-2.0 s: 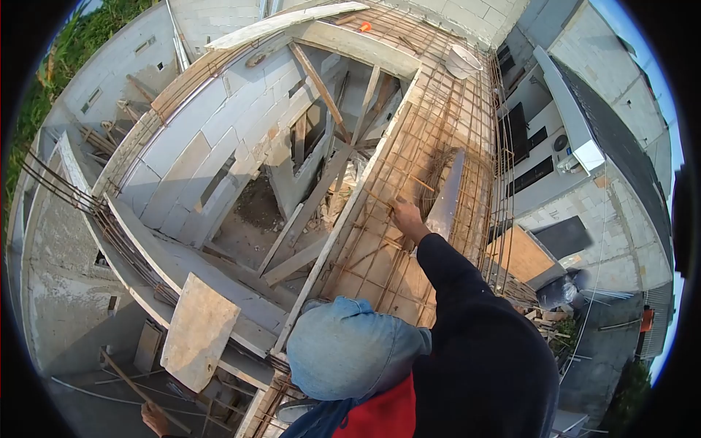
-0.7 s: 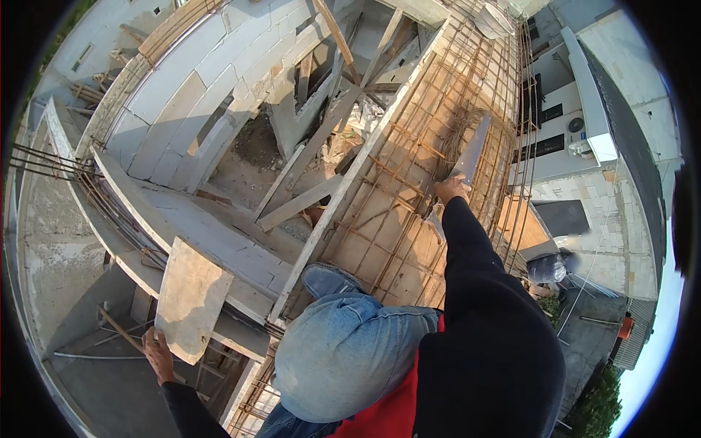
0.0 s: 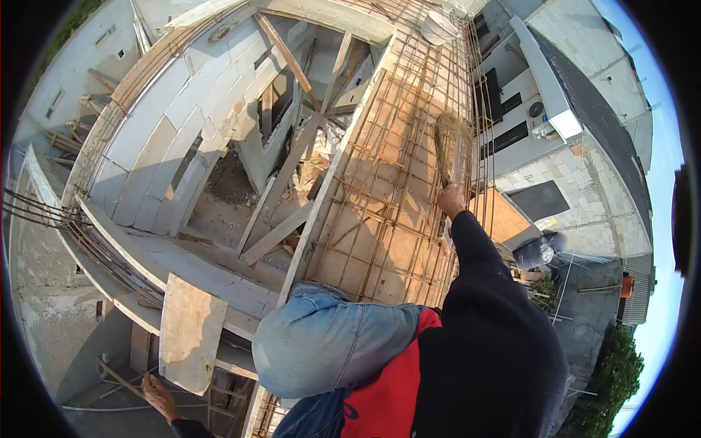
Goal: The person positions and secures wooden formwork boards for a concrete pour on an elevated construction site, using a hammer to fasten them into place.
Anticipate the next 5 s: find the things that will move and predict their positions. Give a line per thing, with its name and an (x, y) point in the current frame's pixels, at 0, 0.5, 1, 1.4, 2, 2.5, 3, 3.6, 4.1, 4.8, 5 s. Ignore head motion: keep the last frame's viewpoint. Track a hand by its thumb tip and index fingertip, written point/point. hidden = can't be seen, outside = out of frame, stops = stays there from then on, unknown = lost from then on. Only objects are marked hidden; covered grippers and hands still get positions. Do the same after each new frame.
hand saw: (459, 166) (432, 196) (432, 196) (432, 196) (432, 196) (432, 196) (432, 196) (433, 189) (543, 118) (590, 148) (600, 156)
left hand: (150, 377)/(147, 374) (152, 327)/(143, 320) (130, 283)/(132, 283) (150, 322)/(143, 317) (147, 335)/(134, 331) (203, 378)/(207, 380) outside outside outside unknown
right hand: (440, 194)/(444, 192) (398, 303)/(394, 298) (423, 324)/(420, 324) (391, 259)/(389, 252) (268, 382)/(251, 357) (237, 434)/(220, 395) (421, 259)/(423, 251) (404, 261)/(415, 245) (567, 153)/(565, 145) (550, 430)/(550, 422) (562, 371)/(562, 362)

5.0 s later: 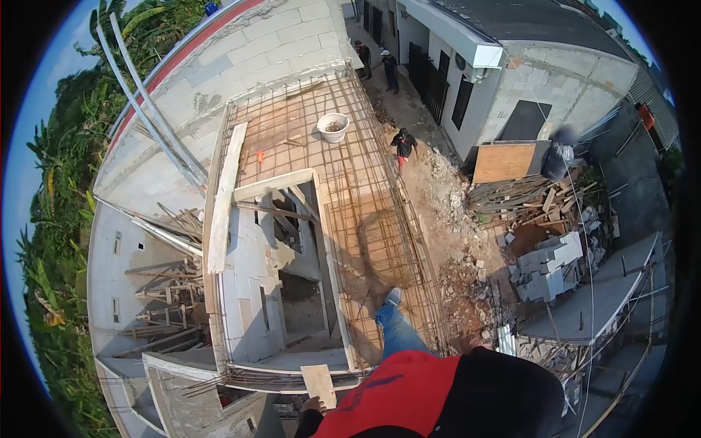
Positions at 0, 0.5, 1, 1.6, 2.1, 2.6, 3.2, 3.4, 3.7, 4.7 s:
hand saw: (407, 253) (430, 246) (460, 348) (431, 216) (396, 123) (364, 86) (338, 59) (314, 63) (288, 83) (252, 95)
left hand: (312, 393)/(318, 394) (283, 326)/(285, 329) (319, 265)/(319, 265) (319, 234)/(316, 237) (274, 132)/(275, 135) (299, 191)/(296, 196) (286, 145)/(286, 149) (292, 145)/(293, 149) (236, 137)/(237, 139) (244, 134)/(248, 137)
right hand: (454, 343)/(460, 336) (434, 264)/(438, 264) (440, 368)/(442, 370) (438, 267)/(433, 276) (398, 145)/(405, 153) (391, 135)/(398, 137) (335, 57)/(339, 59) (312, 65)/(317, 68) (297, 82)/(296, 81) (250, 91)/(251, 89)

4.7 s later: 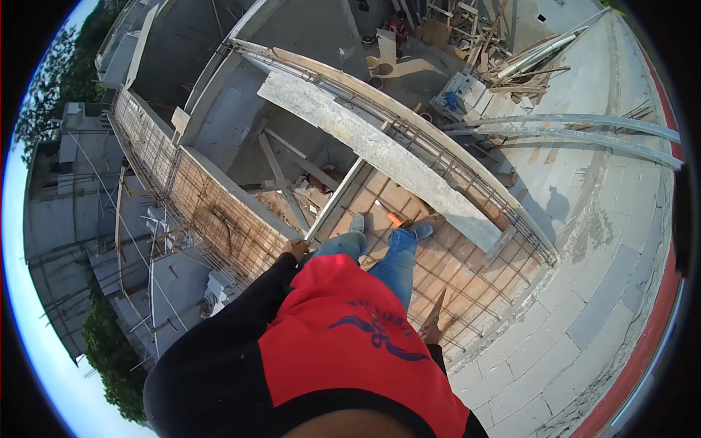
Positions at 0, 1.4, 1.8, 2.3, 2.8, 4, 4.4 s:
long cement-stained formwork board: (383, 153) (369, 140) (368, 131) (364, 126) (361, 112) (354, 97) (354, 97)
left hand: (306, 242)/(307, 242) (368, 144)/(368, 141) (355, 126)/(353, 125) (342, 124)/(352, 118) (329, 101)/(337, 96) (310, 82)/(314, 78) (311, 83)/(315, 79)
right hand: (430, 321)/(426, 325) (443, 191)/(452, 185) (441, 184)/(452, 179) (410, 159)/(424, 158) (411, 167)/(422, 165) (371, 116)/(379, 112) (373, 117)/(381, 113)

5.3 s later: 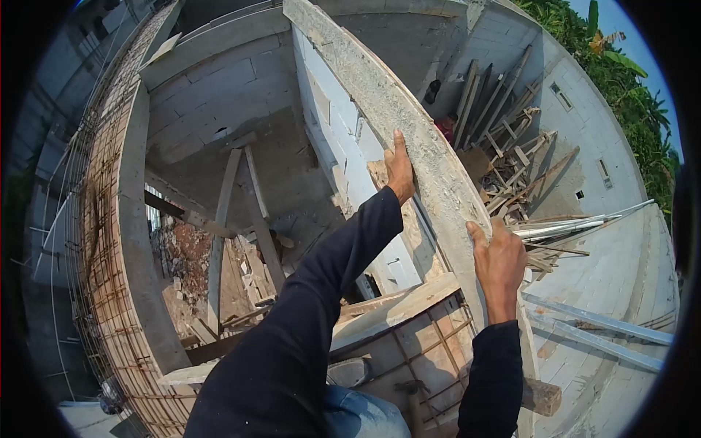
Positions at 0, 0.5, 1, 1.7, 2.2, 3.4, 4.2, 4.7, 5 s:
long cement-stained formwork board: (433, 170) (470, 227) (485, 240) (481, 242) (464, 215) (454, 200) (493, 275) (506, 309) (499, 293)
left hand: (396, 133)/(407, 142) (399, 127)/(415, 136) (416, 123)/(427, 126) (423, 178)/(417, 178) (481, 279)/(461, 233) (505, 257)/(502, 237) (503, 273)/(505, 240) (499, 245)/(506, 227) (491, 225)/(501, 212)
right hand: (477, 230)/(496, 226) (509, 293)/(524, 288) (520, 280)/(536, 275) (510, 286)/(526, 281) (511, 283)/(526, 278) (487, 399)/(493, 391) (408, 431)/(424, 420) (443, 436)/(452, 434) outside

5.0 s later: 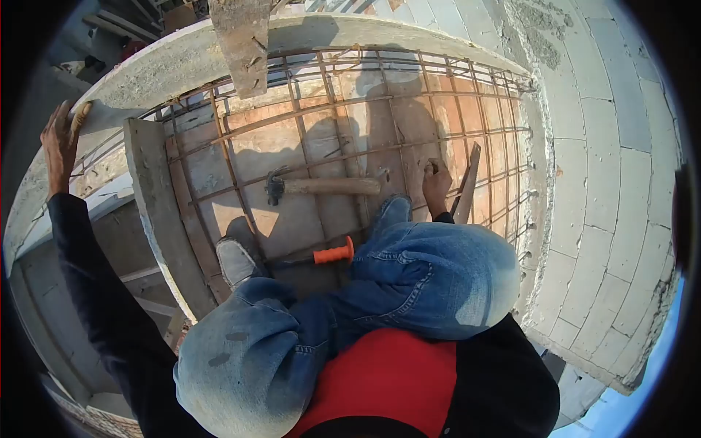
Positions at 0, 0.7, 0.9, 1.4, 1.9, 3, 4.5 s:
long cement-stained formwork board: (175, 68) (134, 90) (122, 104) (102, 120) (102, 122) (127, 132) (118, 128)
metal nail: hidden hidden hidden (357, 132) (209, 167) hidden (81, 148)
left hand: (77, 112)/(70, 100) (74, 110)/(72, 112) (70, 125)/(65, 122) (79, 121)/(71, 108) (77, 120)/(73, 114) (71, 123)/(72, 114) (74, 116)/(74, 107)
right hand: (426, 163)/(429, 159) (368, 137)/(360, 129) (376, 137)/(369, 131) (367, 142)/(365, 135) (222, 156)/(208, 160) (106, 148)/(109, 139) (88, 143)/(87, 141)

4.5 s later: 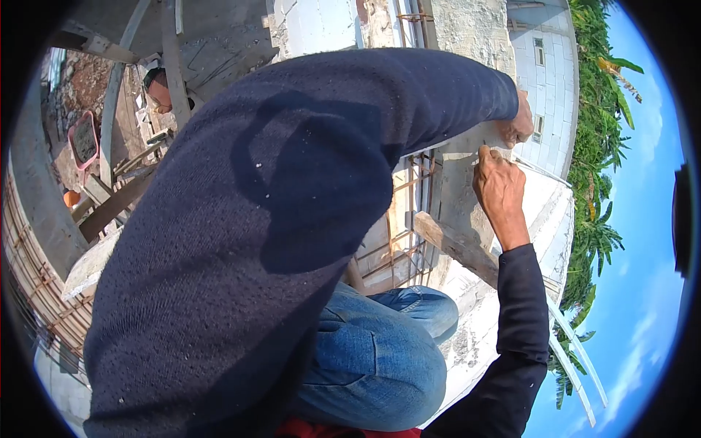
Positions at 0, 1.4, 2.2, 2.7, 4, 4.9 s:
long cement-stained formwork board: (466, 170) (498, 104) (559, 264) (573, 370) (388, 294) (225, 290)
left hand: (507, 149)/(508, 138) (472, 50)/(474, 61) (592, 289)/(583, 243) unknown
right hand: (486, 164)/(487, 161) (519, 236)/(519, 238) (491, 310)/(489, 300) (527, 350)/(525, 326) (408, 302)/(378, 260) (337, 235)/(335, 201)

